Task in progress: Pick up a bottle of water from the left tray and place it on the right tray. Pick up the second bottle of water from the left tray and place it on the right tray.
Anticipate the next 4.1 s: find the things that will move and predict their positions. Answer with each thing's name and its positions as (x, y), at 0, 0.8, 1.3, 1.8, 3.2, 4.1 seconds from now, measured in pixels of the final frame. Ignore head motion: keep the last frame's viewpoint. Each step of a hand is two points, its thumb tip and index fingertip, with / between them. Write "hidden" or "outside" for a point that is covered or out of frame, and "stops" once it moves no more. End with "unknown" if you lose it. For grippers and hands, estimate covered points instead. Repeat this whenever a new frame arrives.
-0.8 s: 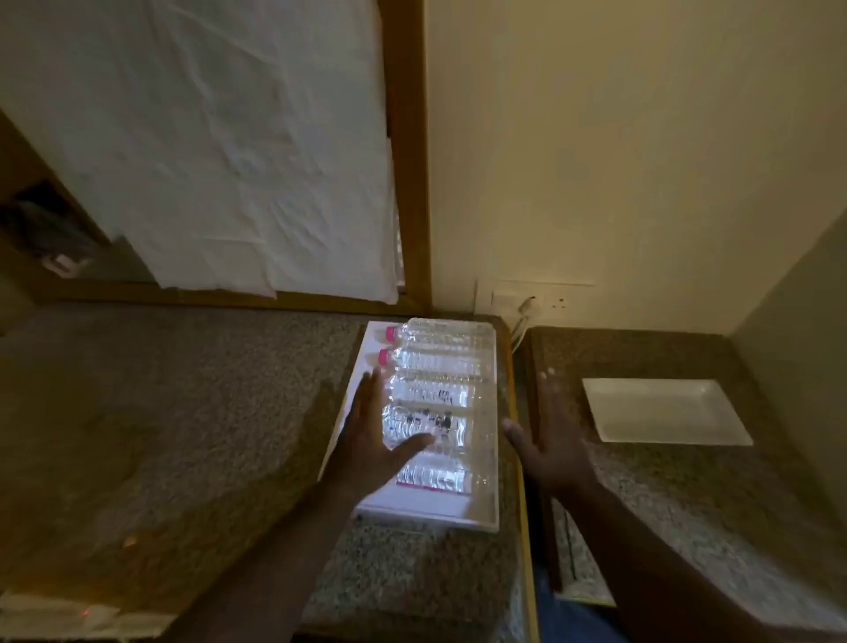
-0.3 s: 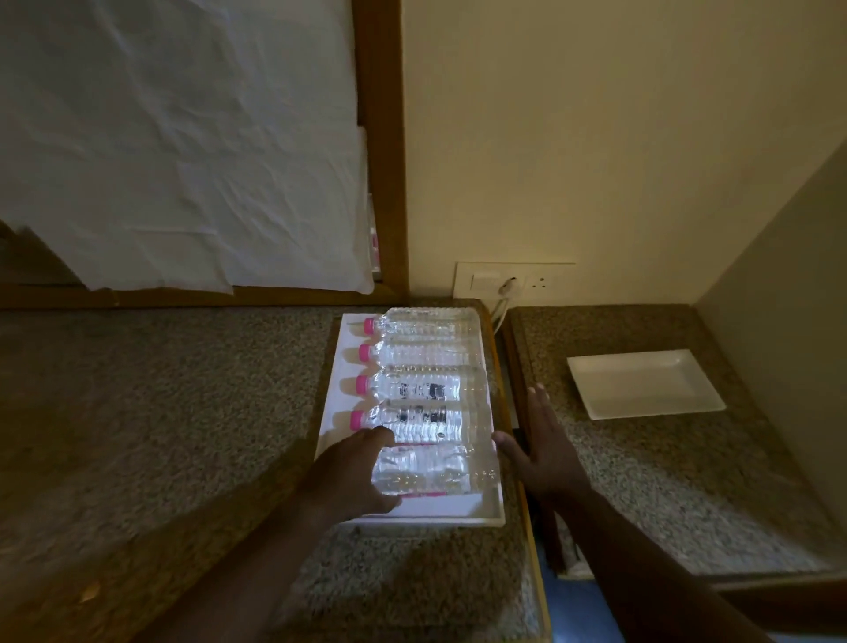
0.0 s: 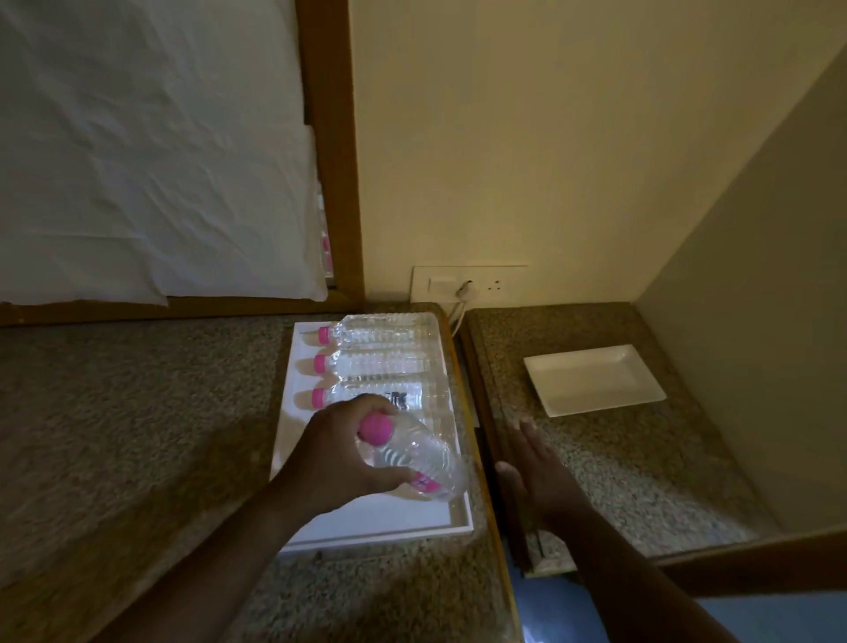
clear water bottle with pink cap: (413, 453) (523, 364) (674, 319) (670, 341) (658, 345) (658, 345)
clear water bottle with pink cap: (384, 434) (384, 434) hidden hidden (375, 443) (437, 408)
left hand: (417, 481)/(399, 415) (544, 358)/(509, 327) (697, 325)/(665, 287) (691, 351)/(667, 314) (362, 482)/(347, 405) (450, 426)/(421, 370)
right hand: (500, 461)/(514, 418) (553, 479)/(558, 450) (603, 472)/(612, 436) (624, 463)/(634, 426) (507, 485)/(512, 456) (505, 485)/(510, 456)

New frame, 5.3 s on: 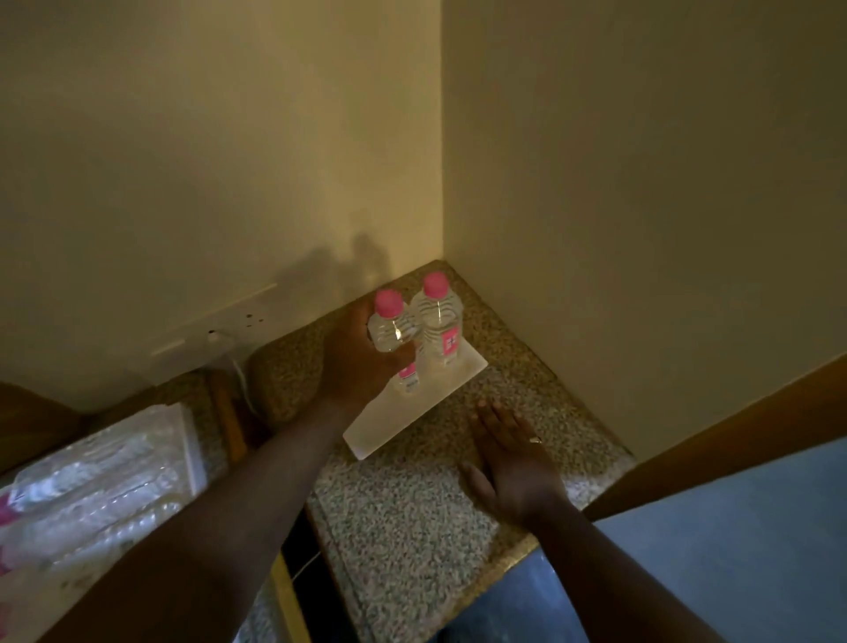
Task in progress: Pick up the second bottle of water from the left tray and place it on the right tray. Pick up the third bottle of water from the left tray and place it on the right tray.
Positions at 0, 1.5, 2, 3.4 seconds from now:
clear water bottle with pink cap: (99, 550) (124, 557) (55, 574) (349, 373)
left hand: (417, 346)/(397, 306) (90, 626)/(52, 566) (1, 589)/outside (380, 373)/(332, 344)
right hand: (464, 459)/(473, 411) (304, 579)/(336, 516) (300, 586)/(332, 519) (413, 491)/(431, 441)

